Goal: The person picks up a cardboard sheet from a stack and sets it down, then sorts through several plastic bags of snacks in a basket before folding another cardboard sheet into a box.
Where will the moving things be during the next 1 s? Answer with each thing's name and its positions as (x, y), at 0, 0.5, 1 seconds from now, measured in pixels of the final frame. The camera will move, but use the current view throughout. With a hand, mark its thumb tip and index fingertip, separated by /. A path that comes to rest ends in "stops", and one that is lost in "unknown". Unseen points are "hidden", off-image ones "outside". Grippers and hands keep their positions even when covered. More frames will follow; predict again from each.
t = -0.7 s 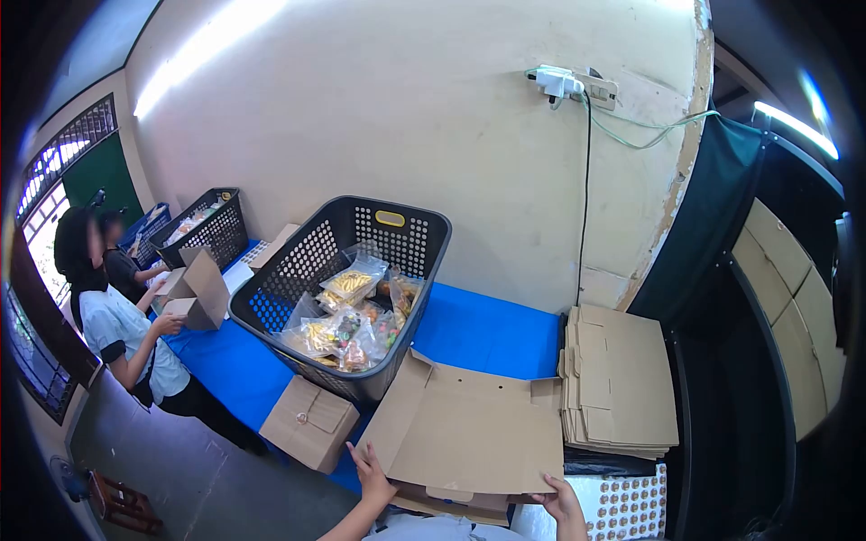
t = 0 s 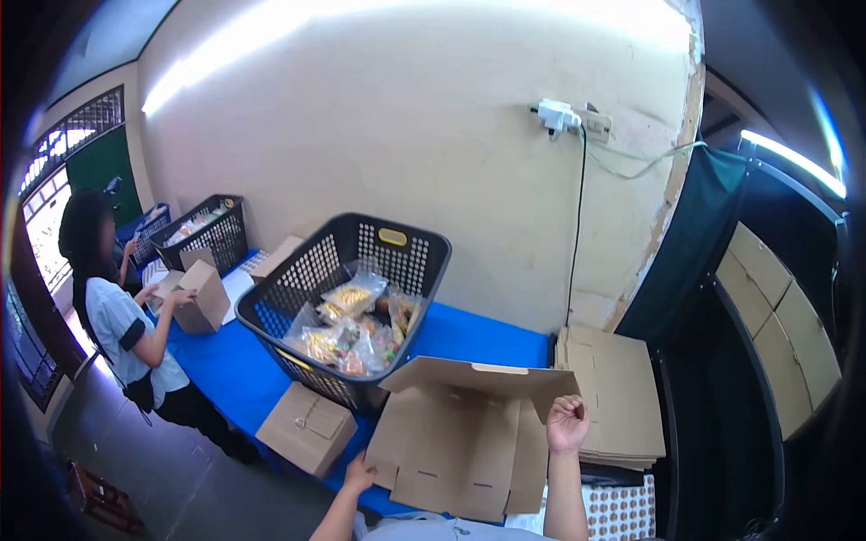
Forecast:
die-cut brown cardboard box sheet: (467, 426) (470, 397) (479, 385)
left hand: (378, 468)/(367, 448) (367, 487)/(362, 481) (366, 490)/(361, 485)
right hand: (583, 397)/(582, 404) (603, 321)/(601, 329) (586, 292)/(582, 303)

